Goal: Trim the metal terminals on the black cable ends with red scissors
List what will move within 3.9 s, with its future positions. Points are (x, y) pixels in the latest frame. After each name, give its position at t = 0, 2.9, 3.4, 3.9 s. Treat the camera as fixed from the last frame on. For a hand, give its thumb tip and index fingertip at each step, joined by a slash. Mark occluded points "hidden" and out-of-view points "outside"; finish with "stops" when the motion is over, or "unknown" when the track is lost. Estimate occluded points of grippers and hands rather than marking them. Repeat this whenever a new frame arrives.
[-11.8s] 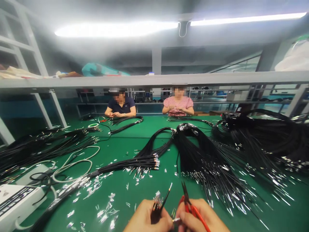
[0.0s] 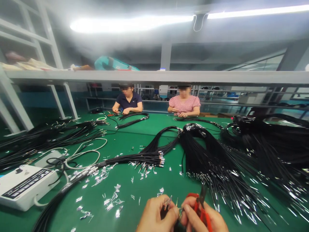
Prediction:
bunch of black cables with metal terminals: (168, 210) (156, 199) (158, 200) (159, 203)
left hand: (179, 206)/(175, 217) (170, 190)/(172, 205) (171, 196)/(174, 212) (173, 200)/(176, 221)

